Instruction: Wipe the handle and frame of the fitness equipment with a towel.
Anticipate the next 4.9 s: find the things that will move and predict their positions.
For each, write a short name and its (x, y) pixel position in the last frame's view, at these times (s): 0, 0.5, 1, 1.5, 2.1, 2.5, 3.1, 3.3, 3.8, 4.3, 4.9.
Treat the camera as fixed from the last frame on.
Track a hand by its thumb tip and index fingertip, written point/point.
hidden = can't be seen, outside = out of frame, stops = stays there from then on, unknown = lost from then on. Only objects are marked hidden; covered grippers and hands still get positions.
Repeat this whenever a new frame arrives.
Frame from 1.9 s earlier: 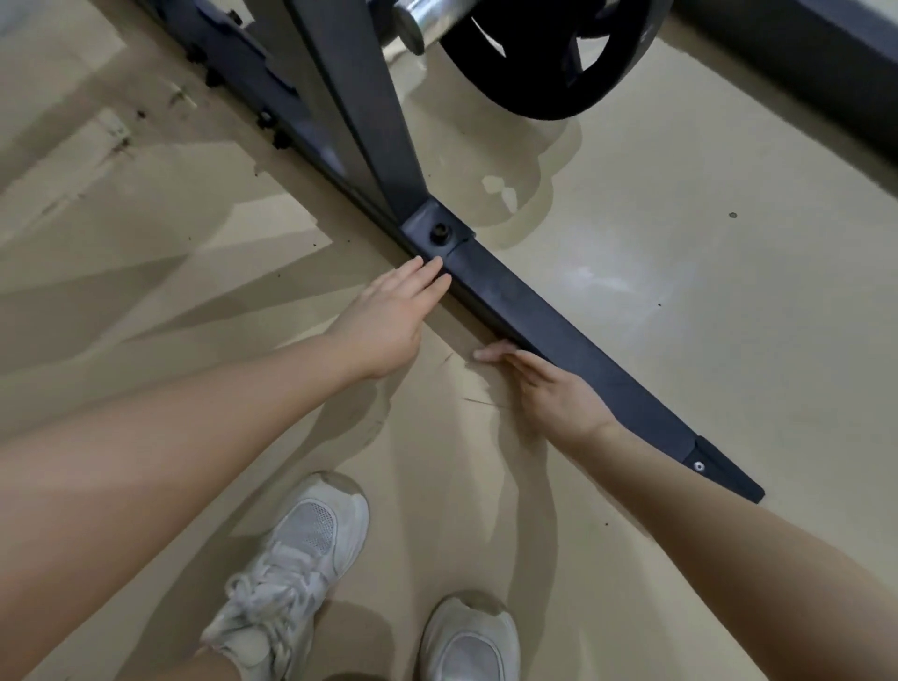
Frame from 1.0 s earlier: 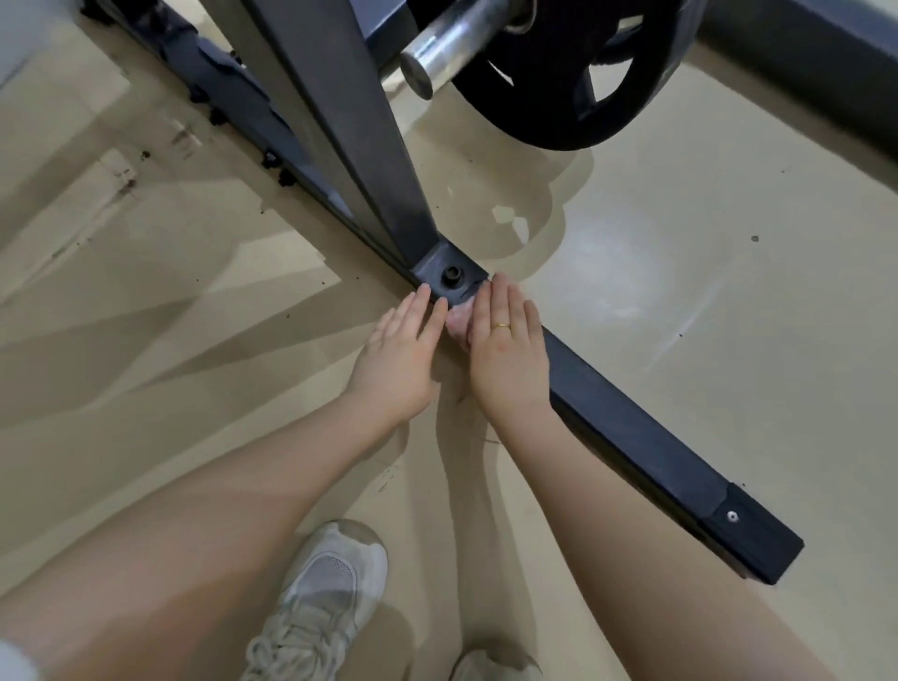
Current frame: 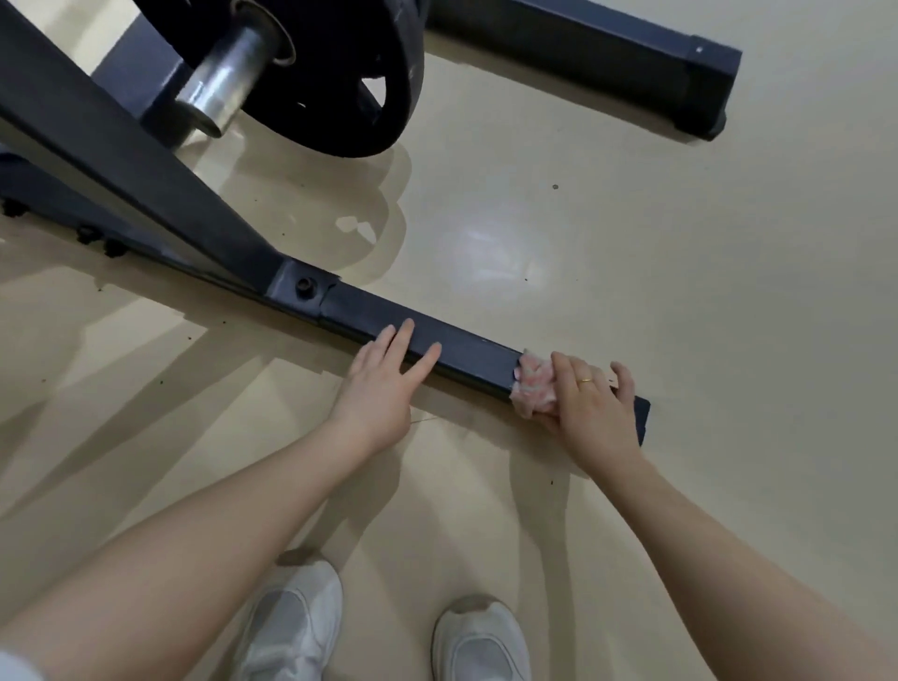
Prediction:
small pink towel: (537, 385) (495, 382) (290, 344) outside hidden hidden outside outside outside hidden hidden
left hand: (398, 386)/(436, 326) (392, 383)/(427, 324) (108, 371)/(142, 279) outside unknown
right hand: (538, 417)/(565, 371) (511, 409)/(505, 375) (308, 329)/(314, 317) outside unknown

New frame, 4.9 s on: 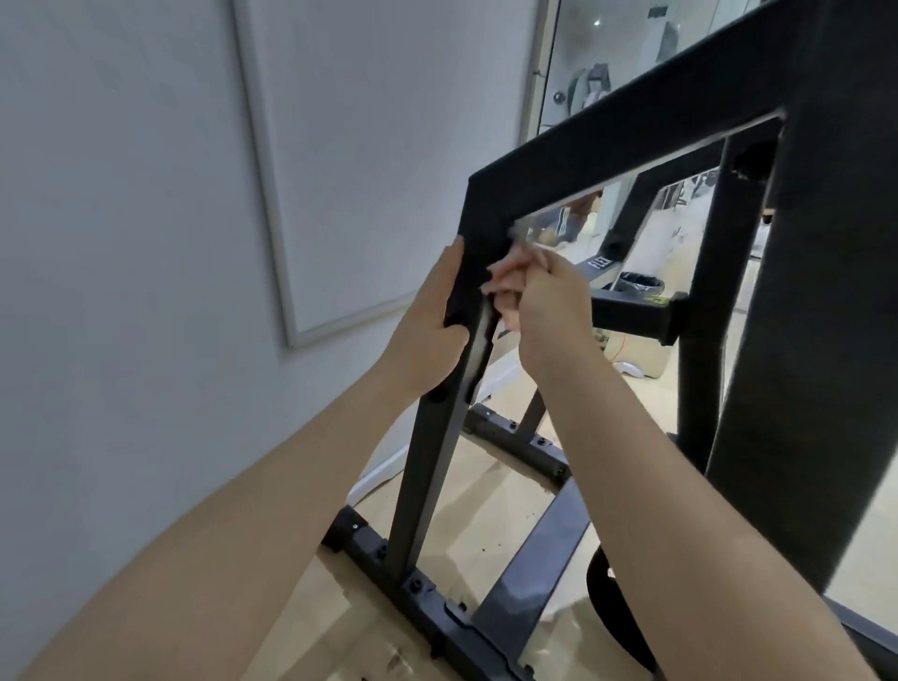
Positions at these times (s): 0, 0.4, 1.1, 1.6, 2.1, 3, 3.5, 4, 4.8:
small pink towel: (514, 272) (567, 227) outside hidden hidden hidden hidden outside (888, 217)
right hand: (526, 275)/(499, 263) (575, 211)/(575, 193) outside unknown

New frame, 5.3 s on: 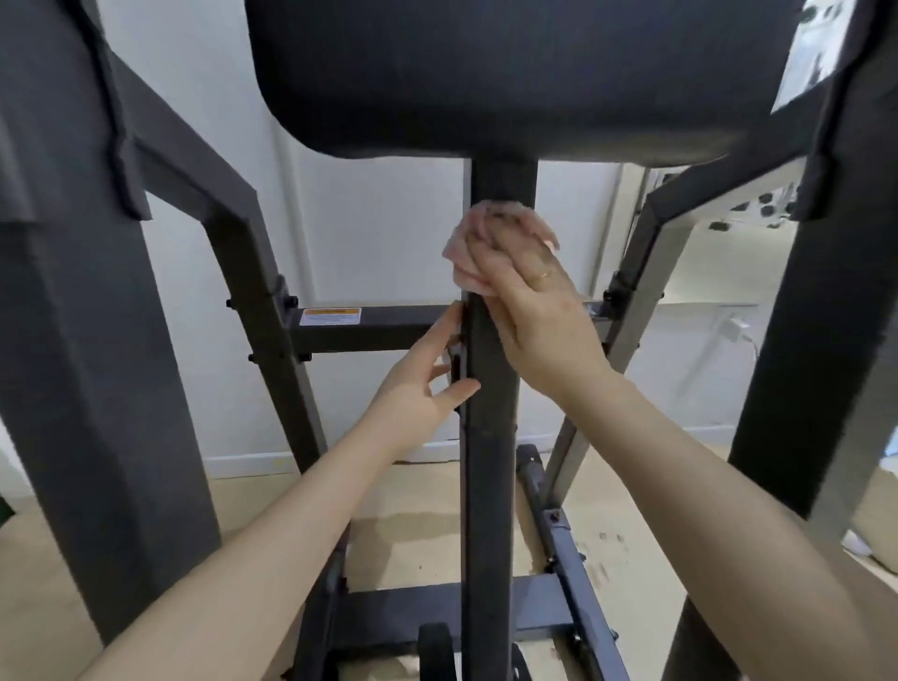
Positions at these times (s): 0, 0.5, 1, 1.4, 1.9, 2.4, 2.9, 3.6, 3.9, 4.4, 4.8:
small pink towel: (491, 244) (459, 303) (455, 288) (459, 286) (492, 210) (515, 312) (488, 383) (480, 352) (475, 390) (472, 364) (489, 374)
left hand: (482, 373)/(469, 298) (475, 376)/(467, 342) (476, 405)/(465, 349) (474, 403)/(465, 354) (473, 399)/(459, 349) (467, 412)/(464, 347) (449, 424)/(455, 376) (422, 448)/(432, 411) (425, 469)/(442, 416) (469, 472)/(459, 415) (469, 478)/(462, 419)
right hand: (485, 287)/(473, 247) (445, 332)/(463, 326) (444, 300)/(459, 297) (474, 316)/(451, 281) (473, 248)/(515, 170) (501, 337)/(490, 313) (460, 433)/(449, 376) (453, 385)/(444, 351) (459, 413)/(450, 359) (473, 369)/(503, 316) (465, 392)/(532, 321)

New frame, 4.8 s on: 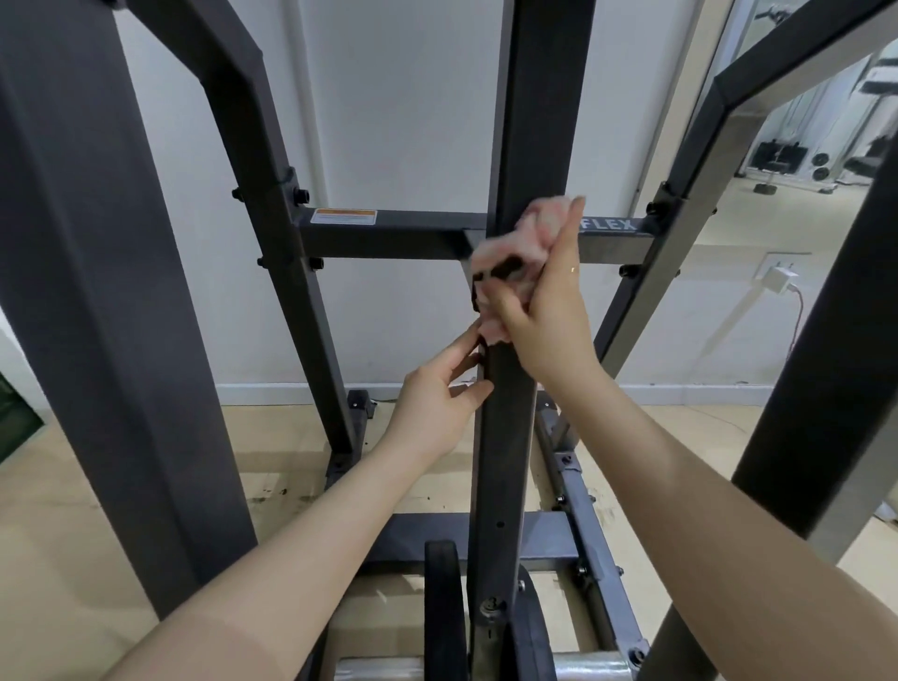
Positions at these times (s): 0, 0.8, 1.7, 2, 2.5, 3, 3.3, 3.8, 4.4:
small pink towel: (519, 258) (573, 420) (545, 343) (524, 324) (510, 424) (518, 367) (512, 427) (487, 359) (484, 420)
left hand: (488, 379)/(483, 317) (491, 379)/(480, 315) (491, 379)/(481, 316) (491, 379)/(478, 316) (490, 377)/(480, 316) (491, 375)/(480, 317) (478, 375)/(479, 327) (409, 391)/(417, 359) (440, 376)/(445, 374)
right hand: (490, 277)/(574, 195) (565, 381)/(563, 355) (532, 348)/(542, 280) (532, 291)/(544, 252) (524, 365)/(510, 343) (511, 364)/(539, 314) (498, 394)/(493, 402) (469, 405)/(477, 396) (479, 417)/(480, 417)

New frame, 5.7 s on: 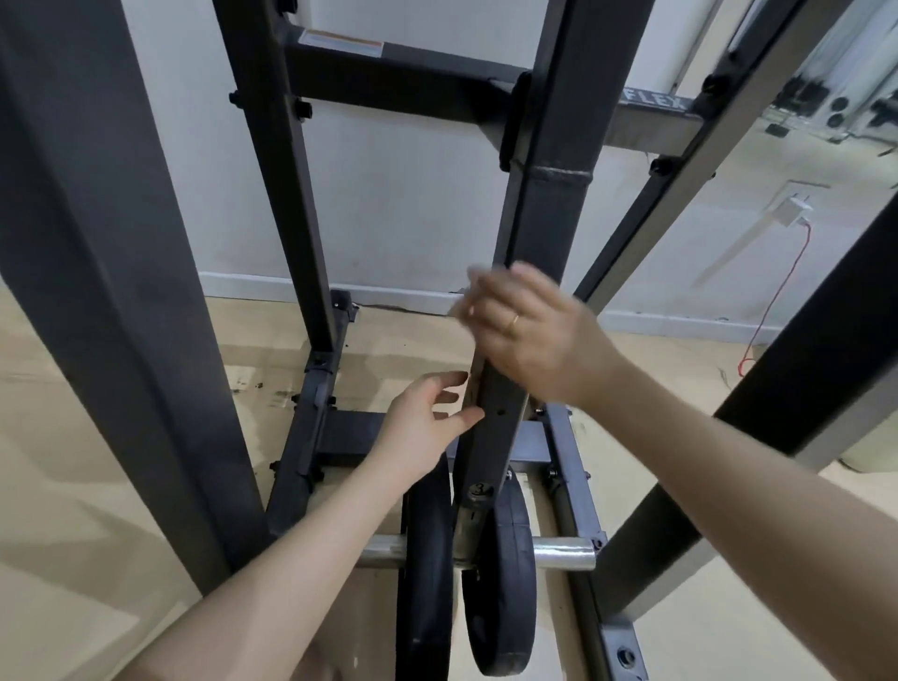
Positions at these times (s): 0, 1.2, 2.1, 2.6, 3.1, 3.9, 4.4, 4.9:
small pink towel: (484, 302) (538, 356) (521, 422) (522, 375) (522, 393) (451, 416) (456, 475) (466, 496)
left hand: (481, 406)/(467, 364) (496, 359)/(489, 287) (492, 360)/(481, 293) (495, 361)/(482, 297) (463, 376)/(475, 356) (380, 408)/(403, 403) (433, 437)/(439, 419) (448, 452)/(455, 436)
right hand: (481, 316)/(468, 304) (513, 382)/(524, 291) (498, 421)/(535, 350) (492, 389)/(543, 329) (512, 353)/(493, 377) (477, 448)/(458, 425) (490, 496)/(451, 472) (511, 511)/(472, 498)

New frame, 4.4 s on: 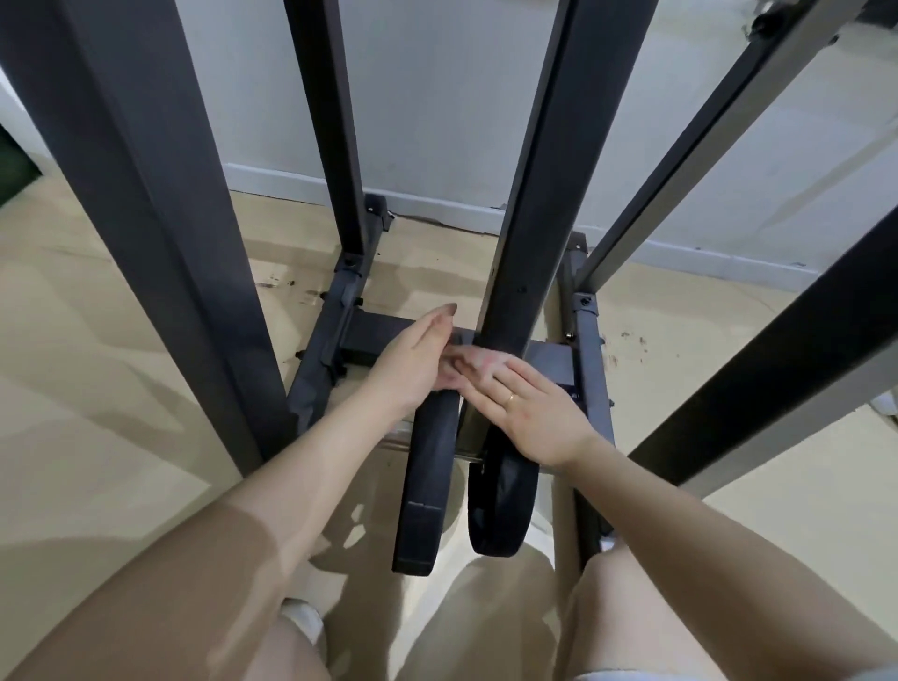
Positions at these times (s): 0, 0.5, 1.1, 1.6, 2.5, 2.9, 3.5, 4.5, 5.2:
small pink towel: (470, 365) (478, 388) (479, 407) (582, 443) (551, 459) (539, 466) (560, 466) (359, 435) (402, 478)
left hand: (447, 314)/(456, 302) (461, 332)/(472, 323) (434, 400)/(435, 367) (475, 469)/(485, 403) (511, 530)/(525, 429) (520, 521)/(537, 431) (509, 537)/(513, 439) (303, 450)/(320, 413) (375, 449)/(381, 416)
right hand: (502, 390)/(464, 361) (522, 406)/(484, 392) (463, 452)/(466, 395) (603, 443)/(595, 409) (523, 471)/(519, 417) (558, 475)/(543, 426) (567, 471)/(567, 428) (349, 451)/(376, 396) (410, 456)/(394, 421)

